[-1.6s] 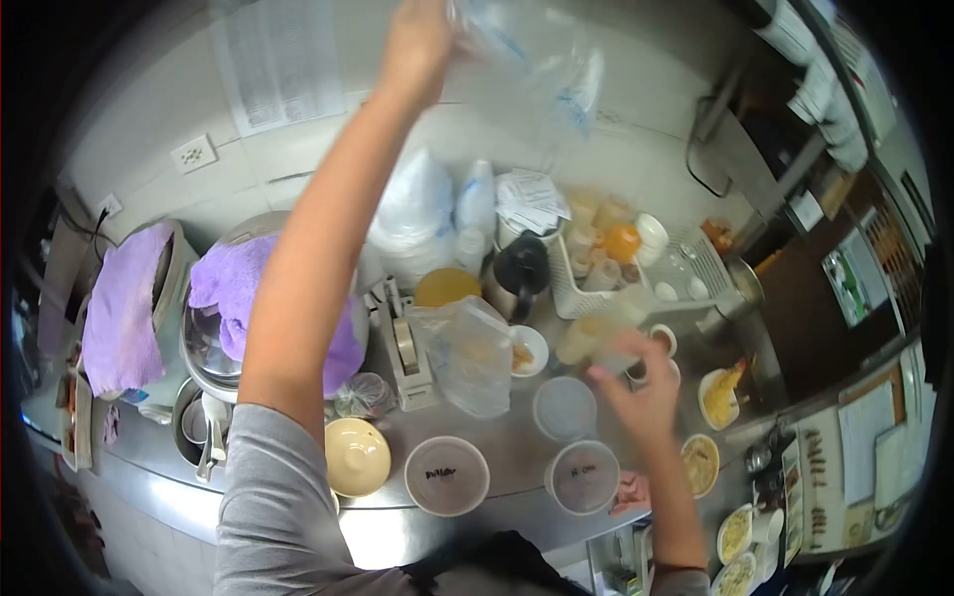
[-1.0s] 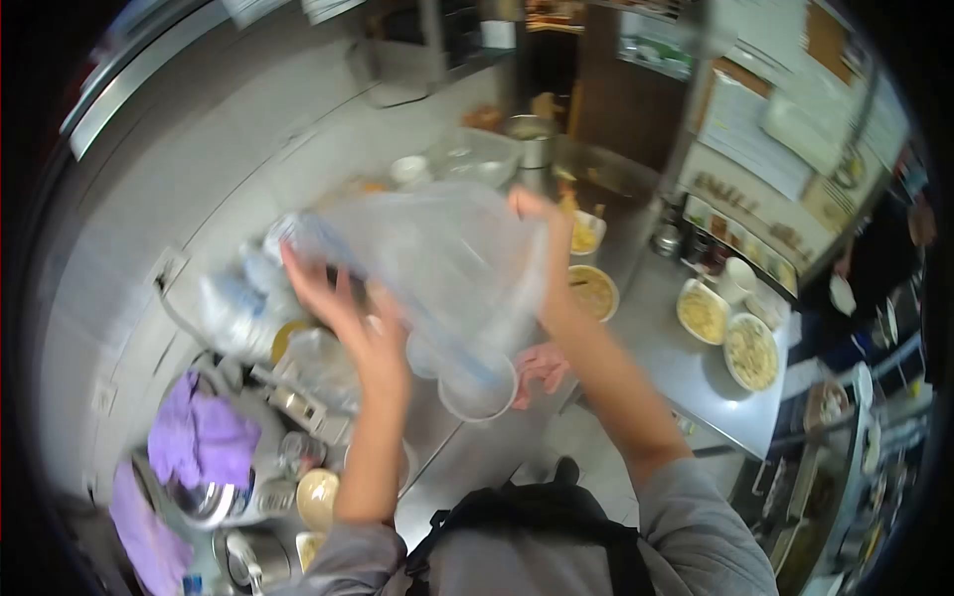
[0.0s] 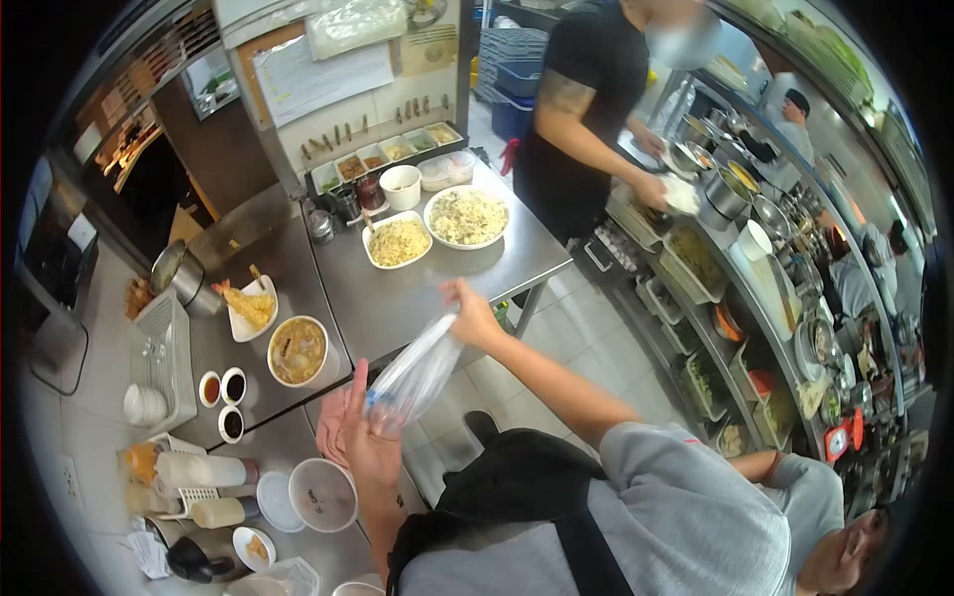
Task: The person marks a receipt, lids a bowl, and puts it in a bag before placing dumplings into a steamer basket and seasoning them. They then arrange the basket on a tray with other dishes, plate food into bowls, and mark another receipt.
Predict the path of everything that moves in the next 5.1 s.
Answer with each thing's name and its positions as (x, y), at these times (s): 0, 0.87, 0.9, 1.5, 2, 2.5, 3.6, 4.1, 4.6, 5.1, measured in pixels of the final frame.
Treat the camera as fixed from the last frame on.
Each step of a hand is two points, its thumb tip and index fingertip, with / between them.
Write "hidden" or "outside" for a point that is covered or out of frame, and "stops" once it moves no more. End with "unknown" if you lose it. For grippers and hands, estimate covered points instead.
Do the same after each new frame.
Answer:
clear plastic bag: (413, 375) (372, 377) (374, 378) (371, 361) (330, 311) (331, 374) (286, 310) (300, 315) (309, 329) (314, 329)
lidded paper bowl of brown food: (298, 352) (298, 352) (298, 352) (298, 337) (332, 340) (319, 340) (311, 345) stops
left hand: (362, 407)/(338, 370) (351, 412)/(349, 413) (350, 415)/(347, 417) (365, 387)/(346, 375) (344, 365)/(322, 349) (321, 372)/(284, 340) (247, 386)/(218, 372) (315, 319)/(292, 304) (309, 329)/(292, 319) (297, 342)/(260, 331)
right hand: (448, 310)/(443, 294) (338, 311)/(334, 309) (327, 308)/(324, 308) (325, 321)/(299, 310) (351, 314)/(327, 318) (333, 315)/(335, 316) (302, 238)/(301, 235) (324, 360)/(293, 333) (288, 370)/(287, 360) (300, 366)/(286, 342)

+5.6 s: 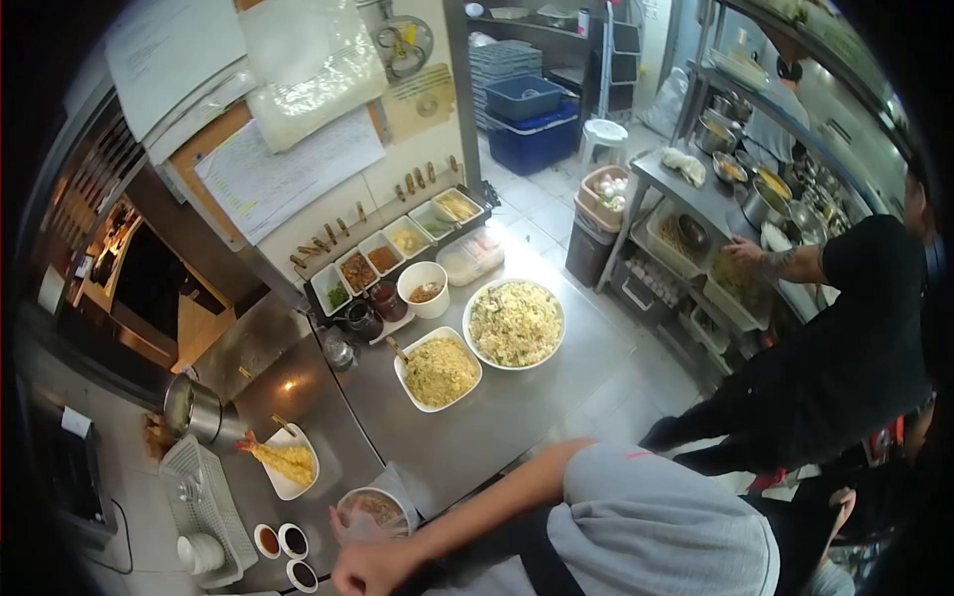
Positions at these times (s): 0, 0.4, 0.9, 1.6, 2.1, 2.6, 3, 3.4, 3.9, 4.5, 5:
clear plastic bag: (373, 514) (358, 505) (367, 513) (373, 524) (376, 520) (379, 522) (383, 523) (396, 529) (387, 531) (375, 522) (386, 532)
left hand: (371, 509)/(337, 501) (387, 526)/(361, 513) (386, 531)/(364, 524) (370, 526)/(364, 522) (370, 534)/(365, 525) (368, 538)/(383, 533) (381, 532)/(377, 523) (375, 544)/(370, 540) (383, 548)/(378, 541) (357, 538)/(357, 536) (369, 535)/(365, 535)
right hand: outside/(355, 595) (379, 524)/(361, 524) (366, 532)/(379, 542) (370, 516)/(356, 510) (380, 537)/(399, 541) (383, 543)/(391, 547) (408, 579)/(431, 586) (341, 533)/(361, 530) (346, 526)/(359, 524) (377, 540)/(373, 536) (371, 543)/(361, 540)

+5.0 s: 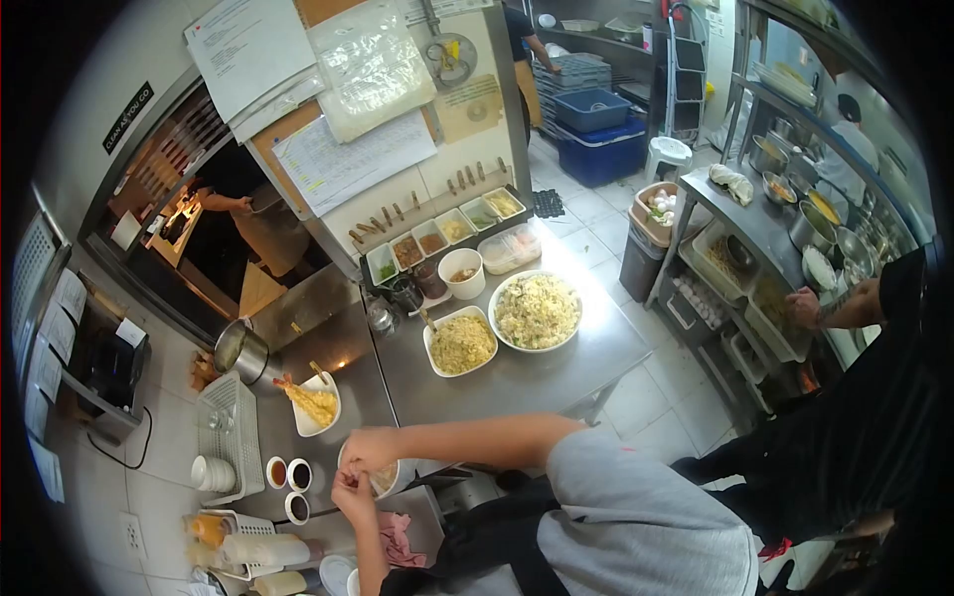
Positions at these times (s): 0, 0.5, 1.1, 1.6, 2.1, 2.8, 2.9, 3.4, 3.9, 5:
clear plastic bag: (376, 471) (373, 472) (369, 462) (368, 462) (356, 472) (368, 481) (361, 482) (376, 470) (364, 495) (353, 516)
lidded paper bowl of brown food: (371, 466) (371, 466) (371, 466) (371, 466) (371, 466) (371, 466) (371, 466) (367, 463) (359, 488) (342, 518)
white takeout tub with labeled lid: (356, 583) (356, 583) (356, 583) (356, 583) (356, 583) (356, 583) (356, 583) (356, 583) outside outside
left hand: (362, 472)/(358, 471) (352, 473)/(354, 474) (349, 477)/(345, 464) (347, 478)/(346, 475) (355, 483)/(348, 481) (349, 476)/(358, 478) (347, 467)/(356, 469) (394, 537)/(386, 537) outside outside
right hand: (358, 474)/(351, 470) (359, 474)/(358, 469) (354, 471)/(351, 461) (356, 477)/(357, 469) (350, 483)/(341, 484) (360, 477)/(348, 471) (363, 466)/(350, 459) (392, 538)/(378, 543) (390, 549)/(376, 546) (326, 509)/(341, 503)

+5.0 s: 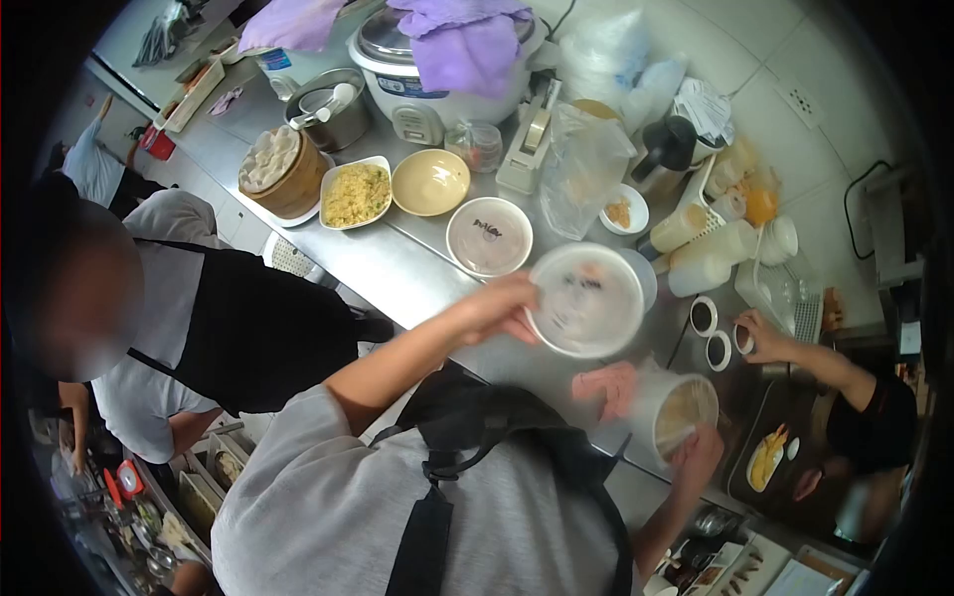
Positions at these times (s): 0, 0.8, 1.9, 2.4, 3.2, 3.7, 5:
clear plastic bag: (671, 417) (581, 267) stops
lidded paper bowl of brown food: (683, 419) (580, 262) stops
white takeout tub with labeled lid: (584, 301) (495, 209) stops
bamboo steamer of dumplings: (277, 165) (277, 165) (318, 283) (538, 378) (712, 453) stops
bamboo steamer of dumplings: (294, 192) (294, 192) (338, 296) (522, 385) (688, 443) stops
round white plate: (301, 212) (293, 210) (382, 309) (497, 403) (632, 435) stops
pink cloth: (605, 389) (605, 389) (605, 389) (635, 441) (669, 517) stops
translucent squeeze bottle: (702, 271) (702, 271) (702, 271) (702, 271) (717, 260) (804, 411) (735, 530)
left hand: (538, 301)/(553, 291) (288, 240)/(280, 232) (320, 327)/(319, 313) (475, 396)/(477, 368) (631, 424)/(647, 399) (625, 404)/(640, 397) (734, 420)/(721, 407)
right hand: (703, 423)/(693, 444) (592, 221)/(597, 227) (384, 311)/(394, 275) (633, 441)/(636, 435) (692, 274)/(726, 284) (787, 401)/(801, 398) (731, 529)/(747, 502)

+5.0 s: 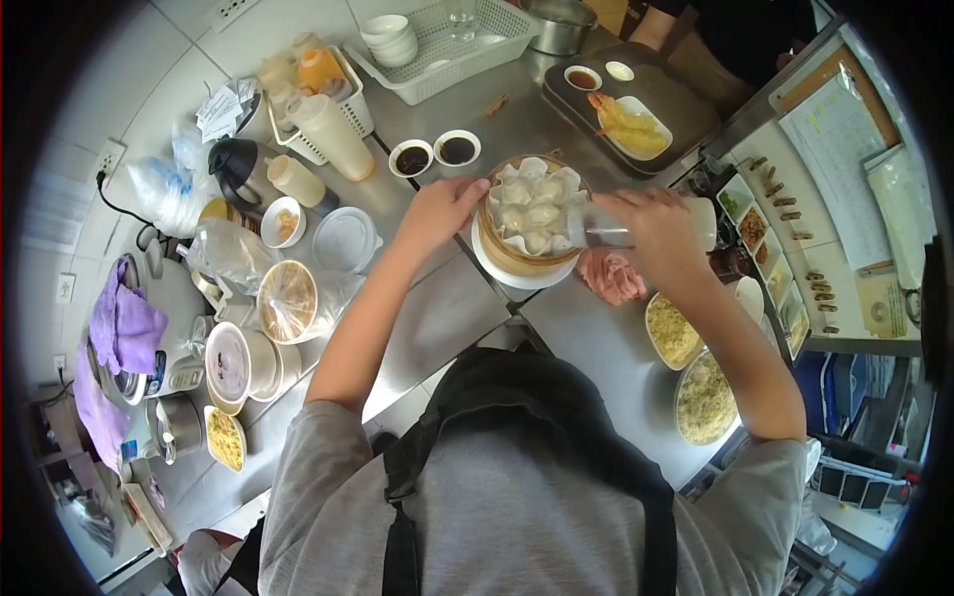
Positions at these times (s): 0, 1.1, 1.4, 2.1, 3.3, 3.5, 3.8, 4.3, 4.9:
bamboo steamer of dumplings: (535, 207) (424, 290) (422, 292) (421, 294) (534, 214) (532, 217) (520, 222) stops
translucent squeeze bottle: (641, 226) (606, 202) (628, 207) (343, 176) stops
left hand: (485, 185)/(477, 188) (378, 300)/(378, 309) (381, 305)/(378, 308) (387, 316)/(371, 299) (492, 207)/(470, 184) (490, 210)/(474, 189) (459, 209)/(467, 203) (478, 243)/(475, 228) (487, 250)/(487, 231)
right hand: (637, 232)/(607, 198) (598, 201)/(571, 182) (620, 224)/(597, 184) (340, 204)/(348, 156) (596, 213)/(582, 202) (652, 193)/(646, 184) (806, 210)/(809, 208) (786, 188)/(788, 181) (773, 191)/(771, 183)

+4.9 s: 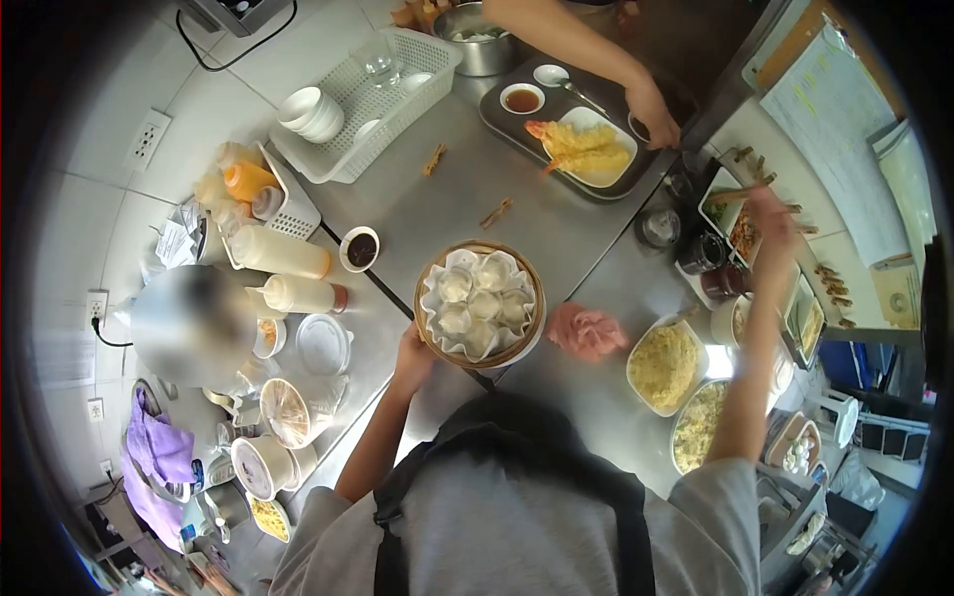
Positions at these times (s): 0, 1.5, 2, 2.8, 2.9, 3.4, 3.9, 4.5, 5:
bamboo steamer of dumplings: (479, 304) (484, 251) (482, 220) stops
bamboo steamer of dumplings: (483, 328) (493, 281) (485, 250) stops
round white plate: (504, 347) (508, 302) (487, 270) stops
wooden clothespin: hidden (662, 230) (621, 362) (436, 367) (399, 356) (370, 354) stops
paper receipt: outside outside outside (401, 333) (398, 336) (398, 328) (398, 326) (395, 322) (225, 308)
left hand: (448, 338)/(445, 316) (451, 290)/(437, 276) outside (386, 386)/(363, 361) (384, 391)/(362, 370) (388, 392)/(358, 373) (390, 391)/(354, 372) (391, 391)/(355, 372) (187, 365)/(172, 359)
right hand: (762, 203)/(760, 191) (666, 247)/(666, 242) (622, 372)/(613, 358) (439, 376)/(446, 370) (406, 364)/(408, 355) (380, 377)/(380, 368) (375, 377)/(371, 370) (376, 376)/(370, 371) (376, 351)/(374, 340)

